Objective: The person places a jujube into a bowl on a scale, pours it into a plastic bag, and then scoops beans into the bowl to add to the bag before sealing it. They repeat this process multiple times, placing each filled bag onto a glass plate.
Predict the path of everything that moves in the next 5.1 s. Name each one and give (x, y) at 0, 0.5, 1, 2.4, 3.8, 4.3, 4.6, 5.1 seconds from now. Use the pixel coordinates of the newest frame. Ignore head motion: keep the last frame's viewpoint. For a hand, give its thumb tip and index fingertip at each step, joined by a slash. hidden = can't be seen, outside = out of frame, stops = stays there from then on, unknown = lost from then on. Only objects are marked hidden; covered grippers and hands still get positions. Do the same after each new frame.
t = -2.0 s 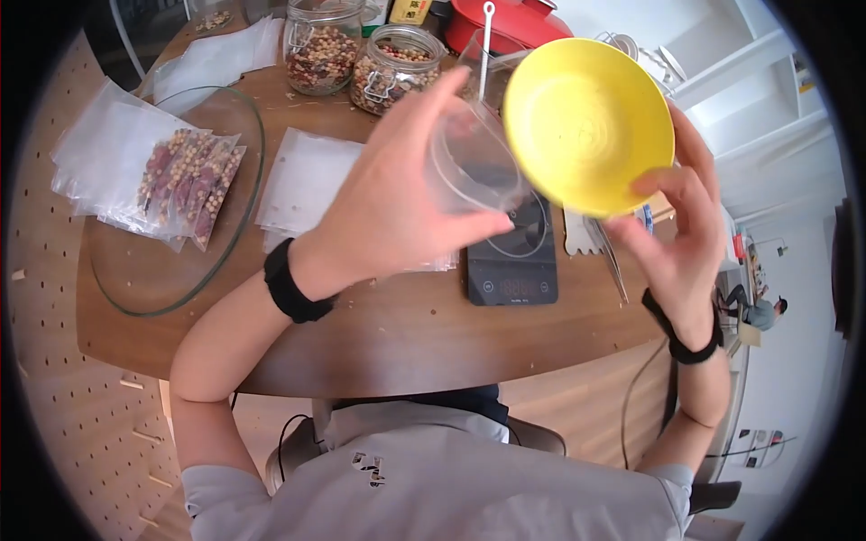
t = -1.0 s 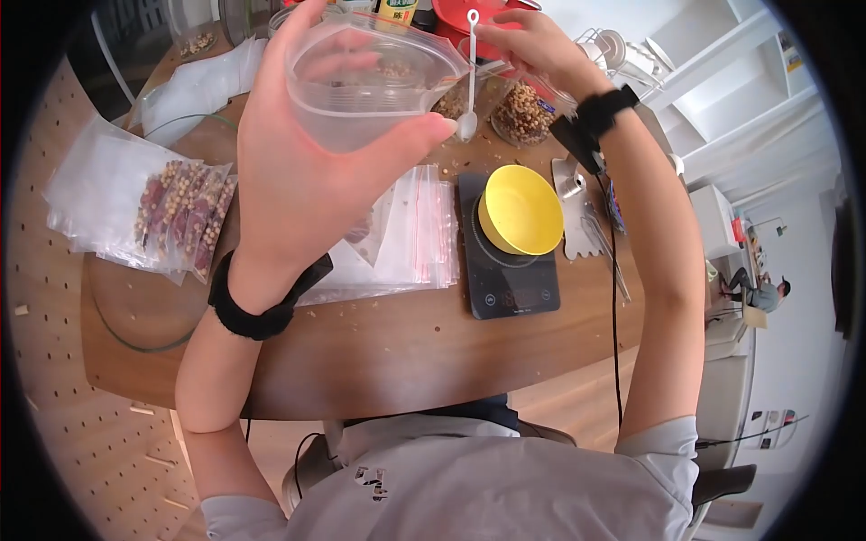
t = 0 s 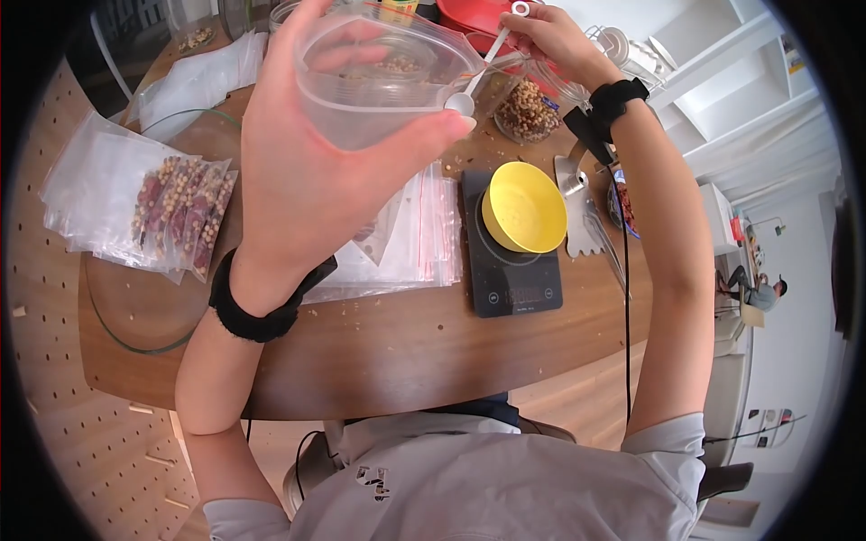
clear zip bag: (387, 105) (391, 108) (387, 107) (388, 109) (387, 104) (385, 101) (383, 104) (331, 77)
long white plastic spoon: (487, 61) (490, 73) (490, 73) (500, 73) (520, 72) (610, 102) (601, 237) (491, 39)
right hand: (503, 21)/(498, 29) (499, 33)/(495, 43) (519, 39)/(508, 41) (531, 39)/(519, 47) (567, 57)/(543, 59) (683, 137)/(656, 121) (654, 254)/(632, 246) (550, 16)/(529, 30)

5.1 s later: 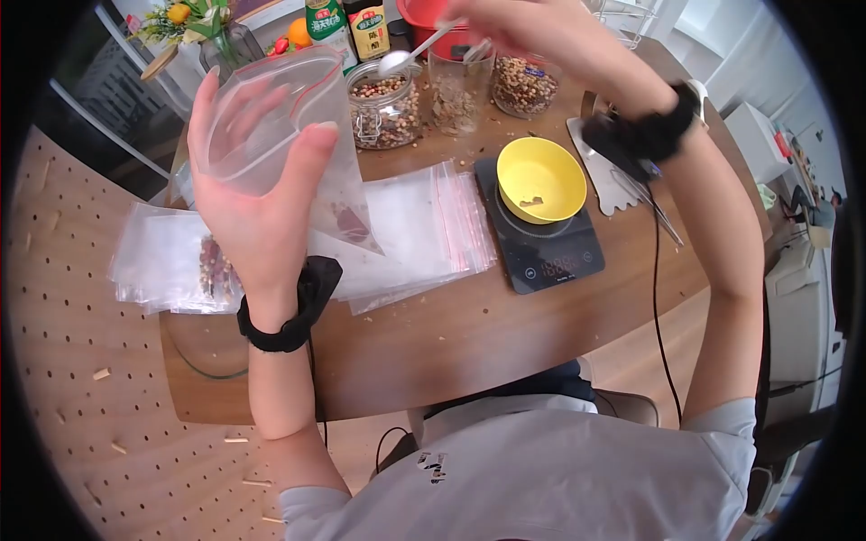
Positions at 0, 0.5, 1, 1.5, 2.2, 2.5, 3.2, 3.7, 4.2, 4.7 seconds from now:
yellow bowl: (541, 180) (541, 180) (541, 180) (541, 180) (493, 128) (516, 128) (541, 186) stops
clear zip bag: (295, 142) (308, 149) (406, 169) (454, 193) (450, 194) (451, 199) (420, 169) (285, 168) (289, 151) (295, 144)
long white plastic spoon: (422, 47) (412, 79) (412, 79) (412, 79) (412, 79) (412, 79) (412, 79) (412, 79) (390, 77) (426, 69)
left hand: (330, 123)/(225, 74) (352, 134)/(245, 72) (445, 182)/(364, 81) (470, 227)/(435, 110) (489, 224)/(412, 110) (503, 231)/(416, 96) (470, 207)/(351, 86) (348, 112)/(199, 78) (290, 119)/(209, 84) (339, 127)/(221, 79)
right hand: (456, 5)/(451, 23) (513, 117)/(511, 77) (586, 322)/(606, 295) (575, 243)/(586, 197) (549, 199)/(544, 177) (569, 189)/(575, 200) (562, 226)/(571, 197) (448, 78)/(450, 47) (392, 47)/(389, 65) (489, 47)/(456, 54)

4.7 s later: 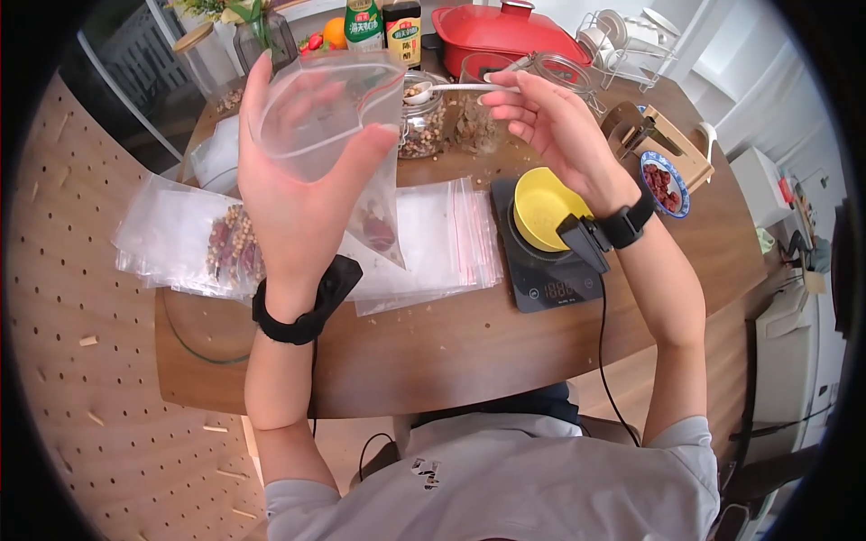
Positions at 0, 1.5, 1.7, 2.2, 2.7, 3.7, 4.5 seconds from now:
yellow bowl: (548, 210) (548, 210) (548, 210) (548, 210) (548, 210) (555, 203) (550, 175)
clear zip bag: (341, 138) (265, 132) (271, 130) (394, 161) (449, 187) (493, 233) (486, 222)
long white plastic spoon: (463, 88) (352, 45) (349, 52) (336, 69) (324, 86) stops
left hand: (388, 130)/(274, 61) (262, 90)/(181, 74) (274, 95)/(183, 72) (435, 156)/(336, 63) (483, 214)/(424, 105) (511, 269)/(484, 156) (520, 256)/(449, 127)
right hand: (525, 75)/(492, 77) (368, 1)/(379, 8) (345, 43)/(367, 36) (604, 289)/(619, 285) (551, 362)/(572, 340) (581, 256)/(594, 213) (600, 228)/(599, 229)

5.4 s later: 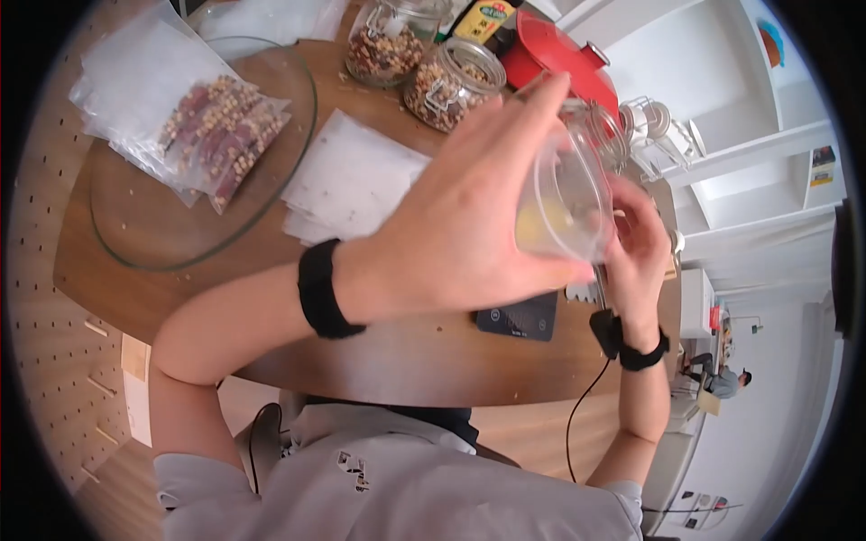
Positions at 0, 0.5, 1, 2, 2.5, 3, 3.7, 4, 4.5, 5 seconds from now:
clear zip bag: (558, 200) (591, 240) (601, 247) (610, 248) (587, 228) (590, 248) (609, 281) (579, 216) (528, 213) (514, 230)
long white plastic spoon: (409, 14) (409, 14) outside (530, 20) (595, 294) (637, 177) (458, 6) stops
left hand: (568, 273)/(558, 81) (608, 330)/(619, 53) (615, 343)/(629, 49) (594, 343)/(627, 76) (584, 308)/(601, 84) (574, 332)/(609, 104) (579, 366)/(627, 112) (579, 295)/(596, 87) (528, 258)/(557, 118) (505, 262)/(550, 155)
right hand: (585, 219)/(598, 181) outside outside (630, 58)/(593, 46) (634, 329)/(620, 313) (687, 224)/(669, 210) (485, 2)/outside (600, 247)/(602, 233) (527, 373)/(544, 366) (545, 313)/(574, 283)

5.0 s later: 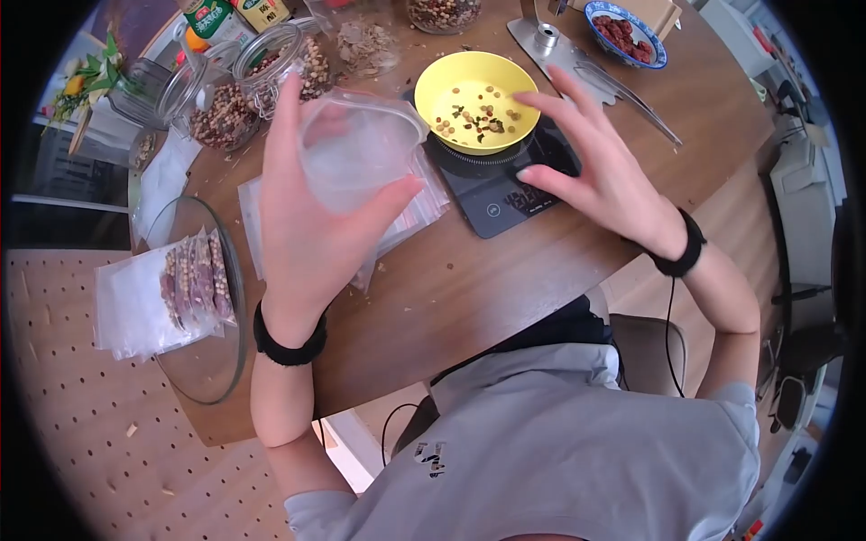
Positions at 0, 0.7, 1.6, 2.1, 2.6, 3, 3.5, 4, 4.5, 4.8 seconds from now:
yellow bowl: (476, 104) (452, 97) (400, 28) (471, 106) stops
clear zip bag: (359, 156) (396, 174) (341, 169) (272, 113) outside outside (401, 46) (534, 172) (314, 174) (298, 149)
left hand: (396, 182)/(300, 71) (438, 206)/(343, 86) (425, 201)/(231, 75) (371, 127)/(178, 59) outside/(151, 15) (313, 38)/(294, 40) (352, 48)/(342, 21) (439, 256)/(389, 172) (266, 239)/(273, 182) (357, 229)/(363, 193)
right hand: (532, 171)/(532, 113) (537, 157)/(540, 104) (547, 120)/(558, 66) (507, 157)/(518, 116) (322, 9)/(289, 8) outside (456, 1)/outside (585, 109)/(540, 62) (451, 143)/(432, 136) (412, 147)/(403, 143)

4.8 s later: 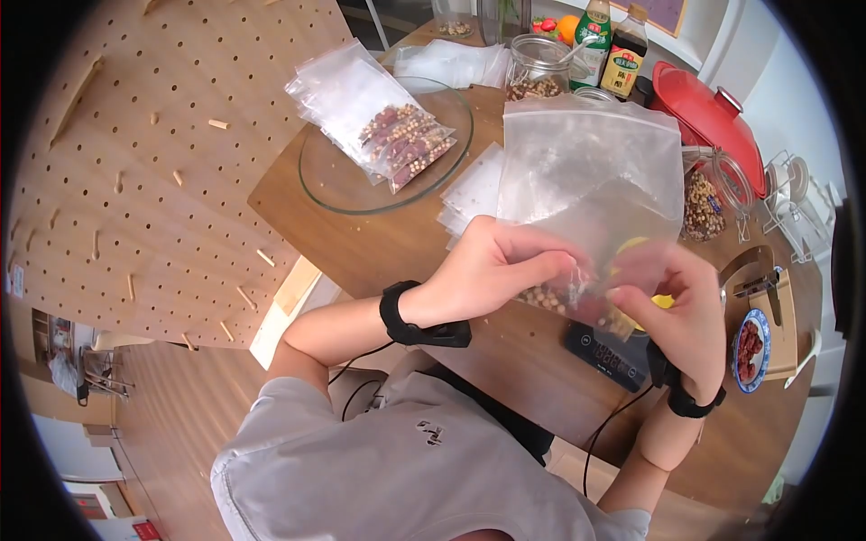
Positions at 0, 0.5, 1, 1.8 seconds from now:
clear zip bag: (589, 210) (592, 269) (583, 325) (413, 110)
left hand: (562, 269)/(580, 260) (548, 322)/(562, 318) (568, 316)/(584, 313) (354, 33)/(377, 47)
right hand: (623, 276)/(620, 269) (661, 250)/(655, 239) (598, 333)/(609, 318) (657, 314)/(661, 302)

